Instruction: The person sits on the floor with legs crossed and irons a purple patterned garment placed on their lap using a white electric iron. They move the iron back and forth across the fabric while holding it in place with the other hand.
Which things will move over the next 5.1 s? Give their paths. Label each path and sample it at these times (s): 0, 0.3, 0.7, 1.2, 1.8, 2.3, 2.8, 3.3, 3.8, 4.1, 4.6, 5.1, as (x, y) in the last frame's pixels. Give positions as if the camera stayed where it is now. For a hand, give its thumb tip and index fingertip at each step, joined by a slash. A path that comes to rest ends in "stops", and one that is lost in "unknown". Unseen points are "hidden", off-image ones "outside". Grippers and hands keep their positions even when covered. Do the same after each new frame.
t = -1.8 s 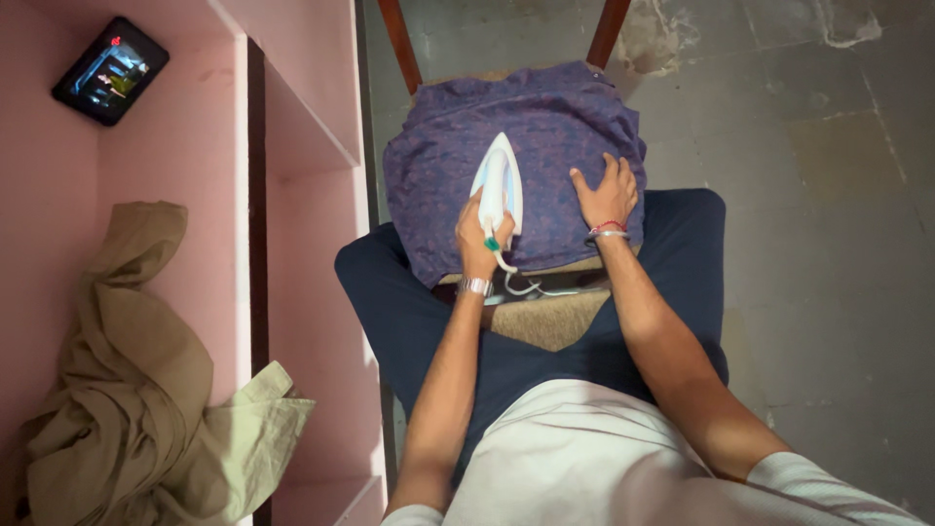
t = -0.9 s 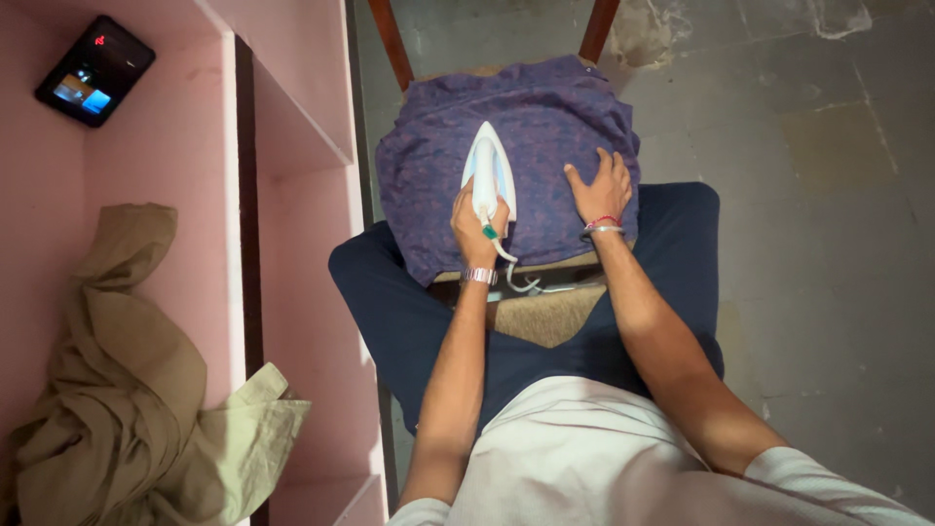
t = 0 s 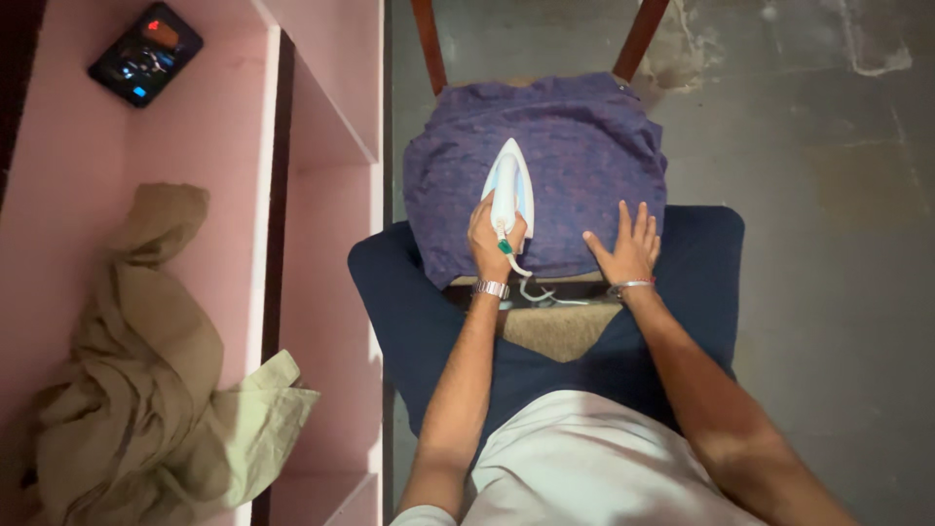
white and blue electric iron: (508, 190) (506, 189) (484, 186) (504, 191) (520, 196) (481, 184) (554, 210) (497, 180) (484, 187) (522, 201) (533, 197) (541, 197)
left hand: (518, 214)/(500, 193) (515, 215)/(498, 194) (491, 209)/(472, 191) (512, 215)/(493, 194) (522, 223)/(512, 201) (493, 205)/(470, 189) (556, 240)/(546, 216) (506, 205)/(486, 186) (486, 213)/(475, 195) (530, 232)/(518, 209) (544, 251)/(527, 201) (529, 233)/(518, 200)
right hand: (584, 236)/(625, 202) (589, 222)/(626, 193) (607, 198)/(643, 177) (588, 184)/(618, 158) (588, 182)/(617, 156) (587, 184)/(615, 158) (588, 184)/(617, 156) (587, 186)/(614, 158) (588, 184)/(615, 157) (588, 184)/(616, 157) (571, 185)/(575, 169) (539, 218)/(557, 169)

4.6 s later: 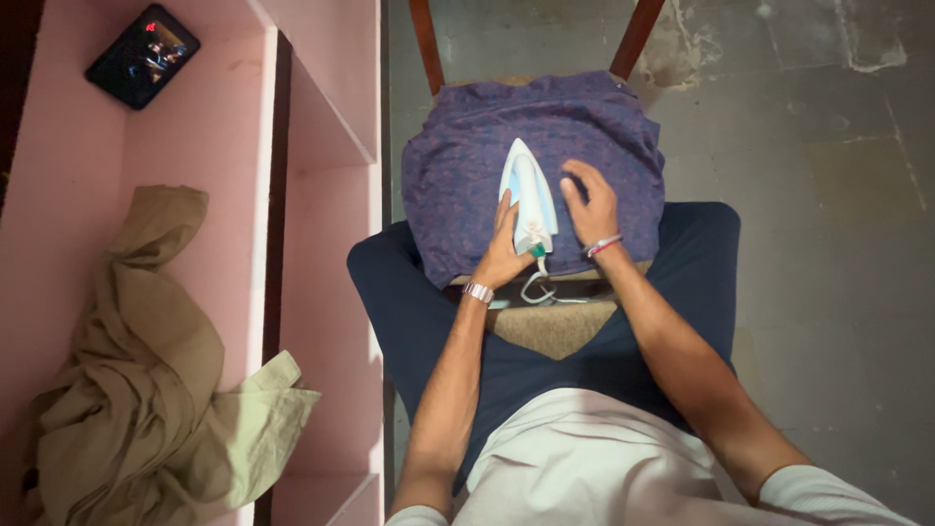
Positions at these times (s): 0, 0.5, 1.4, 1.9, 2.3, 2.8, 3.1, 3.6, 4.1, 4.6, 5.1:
white and blue electric iron: (527, 196) (535, 195) (568, 167) (543, 222) (561, 182) (559, 213) (556, 233) (583, 167) (584, 200) (583, 209) (609, 182)
left hand: (538, 249)/(521, 200) (523, 232)/(513, 198) (485, 205)/(461, 183) (477, 203)/(461, 183) stops
right hand: (565, 183)/(568, 167) (533, 216)/(551, 167) (555, 163)/(586, 142) (524, 215)/(569, 222) (545, 157)/(588, 163) (544, 206)/(587, 205) (540, 235)/(576, 229) (567, 148)/(607, 149) (570, 196)/(610, 191) (569, 199)/(607, 202) (595, 167)/(635, 170)

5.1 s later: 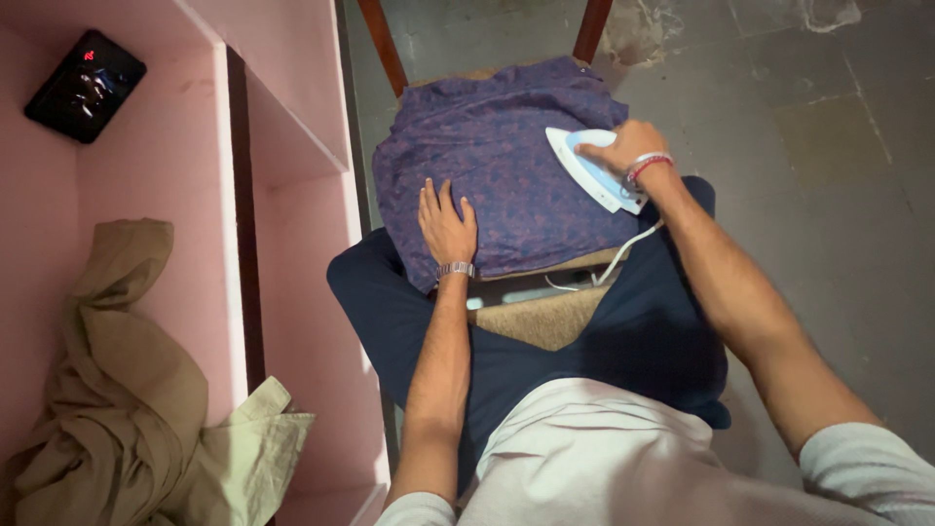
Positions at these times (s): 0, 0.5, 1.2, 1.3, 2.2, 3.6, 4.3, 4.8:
white and blue electric iron: (593, 165) (562, 226) (557, 162) (555, 164) (537, 188) (511, 204) (493, 150) (527, 147)
right hand: (578, 151)/(618, 151) (545, 230)/(580, 222) (538, 149)/(580, 144) (539, 152)/(580, 148) (518, 181)/(560, 175) (490, 202)/(527, 192) (470, 136)/(507, 126) (508, 133)/(544, 121)

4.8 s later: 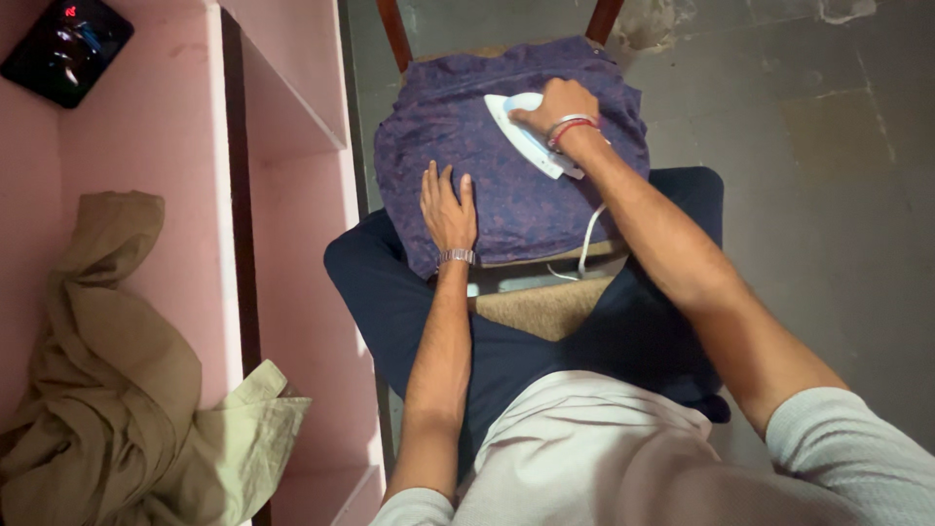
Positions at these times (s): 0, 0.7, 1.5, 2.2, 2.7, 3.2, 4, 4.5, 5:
white and blue electric iron: (530, 131) (563, 141) (509, 158) (485, 184) (480, 189) (504, 212) (552, 152) (508, 211) (558, 157)
left hand: (465, 178)/(447, 167) (464, 176)/(446, 167) (457, 185)/(445, 168) (438, 187)/(420, 166) (446, 182)/(429, 167) (449, 184)/(443, 169) (461, 183)/(442, 169) stops
right hand: (512, 116)/(549, 105) (546, 131)/(581, 120) (490, 161)/(530, 142) (464, 190)/(497, 170) (460, 190)/(488, 169) (516, 215)/(511, 194) (563, 140)/(560, 147) (512, 203)/(512, 213) (572, 138)/(568, 149)

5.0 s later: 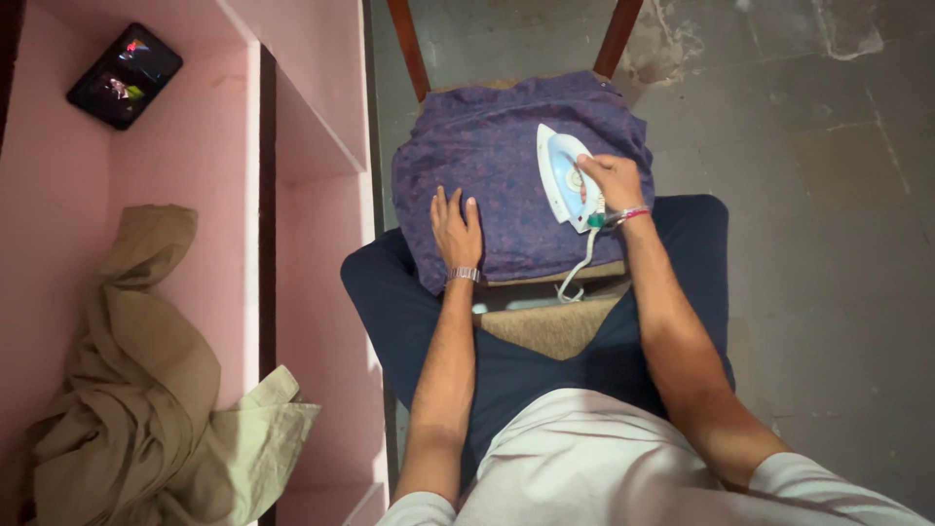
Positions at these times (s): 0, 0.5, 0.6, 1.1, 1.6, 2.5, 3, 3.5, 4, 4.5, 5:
white and blue electric iron: (567, 178) (518, 208) (504, 215) (548, 188) (563, 183) (586, 179) (515, 210) (518, 204) (584, 179) (514, 216) (525, 212)
right hand: (581, 160)/(577, 171) (524, 201)/(525, 205) (508, 211)/(511, 216) (558, 174)/(561, 184) (574, 168)/(570, 182) (599, 159)/(599, 179) (521, 205)/(528, 215) (522, 195)/(528, 209) (595, 162)/(594, 184) (517, 214)/(523, 223) (533, 208)/(539, 217)

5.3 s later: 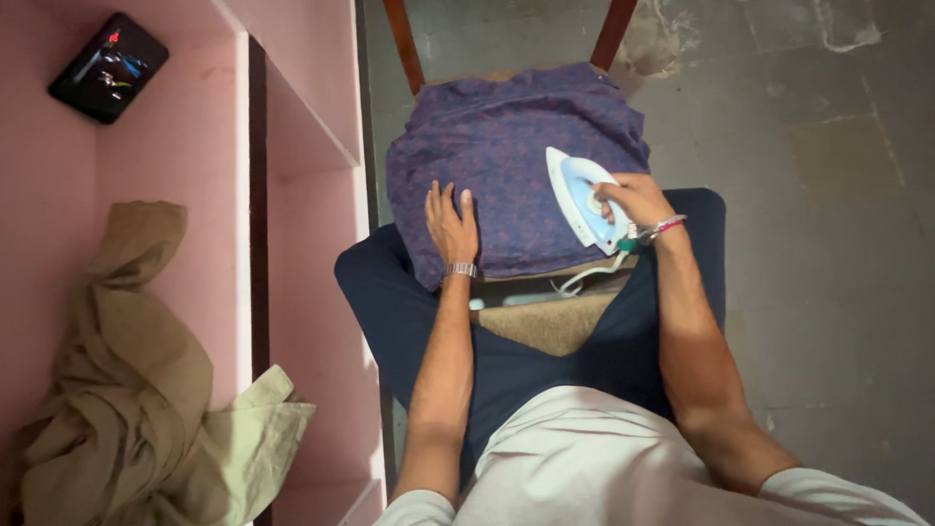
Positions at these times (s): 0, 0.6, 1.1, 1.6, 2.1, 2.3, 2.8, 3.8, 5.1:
white and blue electric iron: (586, 199) (590, 197) (509, 202) (527, 204) (545, 213) (545, 209) (494, 183) (524, 188) (520, 189)
left hand: (467, 194)/(449, 184) (467, 193)/(450, 185) (491, 205)/(474, 185) (520, 229)/(524, 210) (569, 277)/(556, 223) (580, 254)/(558, 220) (514, 215)/(475, 177) (537, 226)/(529, 208) (523, 221)/(504, 190)
right hand: (598, 188)/(594, 196) (600, 187)/(588, 190) (517, 196)/(530, 164) (554, 185)/(560, 172) (566, 182)/(567, 170) (566, 183)/(568, 171) (565, 181)/(577, 161) (551, 178)/(578, 147) (555, 176)/(577, 147)

